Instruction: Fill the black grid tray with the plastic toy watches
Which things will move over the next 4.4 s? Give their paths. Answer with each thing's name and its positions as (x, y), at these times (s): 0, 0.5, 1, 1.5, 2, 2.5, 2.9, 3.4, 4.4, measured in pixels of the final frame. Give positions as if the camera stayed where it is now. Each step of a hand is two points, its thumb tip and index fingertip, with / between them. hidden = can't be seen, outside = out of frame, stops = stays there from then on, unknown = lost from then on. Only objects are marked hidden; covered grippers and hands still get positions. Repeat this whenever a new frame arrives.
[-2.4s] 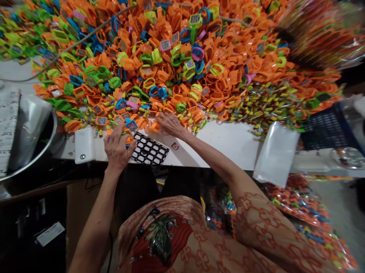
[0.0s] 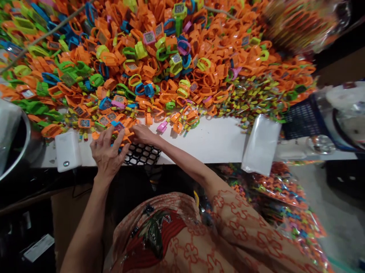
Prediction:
black grid tray: (140, 152) (135, 156) (135, 156) (131, 153) (132, 149) (135, 149) (133, 151) (137, 147) (142, 145)
pink toy watch: (163, 127) (163, 131) (143, 144) (114, 164) (108, 161) (117, 163) (117, 160) (117, 157) (131, 155)
orange toy watch: (129, 133) (122, 140) (122, 140) (121, 137) (119, 138) (120, 137) (122, 135) (123, 134) (128, 129)
orange toy watch: (177, 127) (177, 127) (177, 127) (177, 127) (177, 127) (176, 125) (141, 128) (130, 146) (127, 144)
left hand: (128, 144)/(123, 130) (128, 145)/(122, 130) (107, 150)/(96, 136) (113, 157)/(111, 159) (112, 156)/(110, 160) (113, 154)/(109, 158) (117, 152)/(112, 157) (116, 153)/(111, 157) (118, 153)/(114, 151)
right hand: (132, 138)/(131, 137) (167, 123)/(164, 122) unknown

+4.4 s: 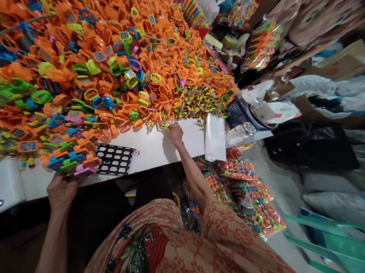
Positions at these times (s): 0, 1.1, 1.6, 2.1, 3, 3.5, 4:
black grid tray: (108, 159) hidden (119, 160) stops
green toy watch: hidden (161, 120) (161, 120) (163, 122) (111, 146) stops
right hand: (168, 129)/(167, 132) (97, 157)/(103, 157) (165, 130)/(163, 128) (163, 132)/(163, 133) (112, 152)/(116, 150) (152, 127)/(152, 129) (151, 127)/(152, 126)

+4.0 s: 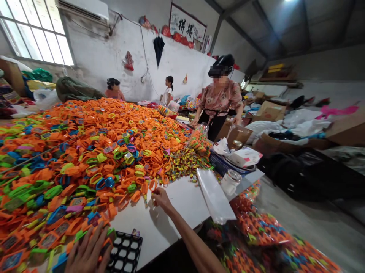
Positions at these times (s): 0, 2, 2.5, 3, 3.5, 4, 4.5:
black grid tray: (121, 253) (121, 253) (121, 253) (121, 253) (121, 253) (113, 255) (116, 247)
orange toy watch: hidden hidden hidden (146, 210) (134, 232) (125, 236) (120, 244)

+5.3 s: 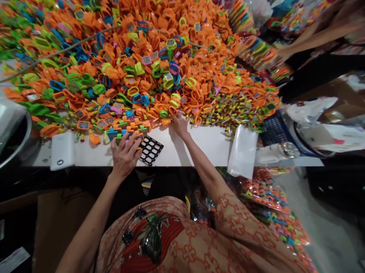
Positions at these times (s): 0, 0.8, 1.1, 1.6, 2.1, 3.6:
orange toy watch: (166, 121) (142, 141) hidden hidden hidden hidden
orange toy watch: hidden hidden (180, 117) (167, 130) (144, 142) hidden
left hand: (141, 150)/(142, 139) (141, 149)/(143, 138) (142, 147)/(144, 138) (142, 147)/(144, 140) (145, 145)/(146, 134) (147, 140)/(149, 130)
right hand: (175, 121)/(171, 119) (139, 152)/(138, 152) (172, 122)/(169, 119) (158, 138)/(157, 138) (143, 147)/(142, 147) (167, 121)/(162, 117)

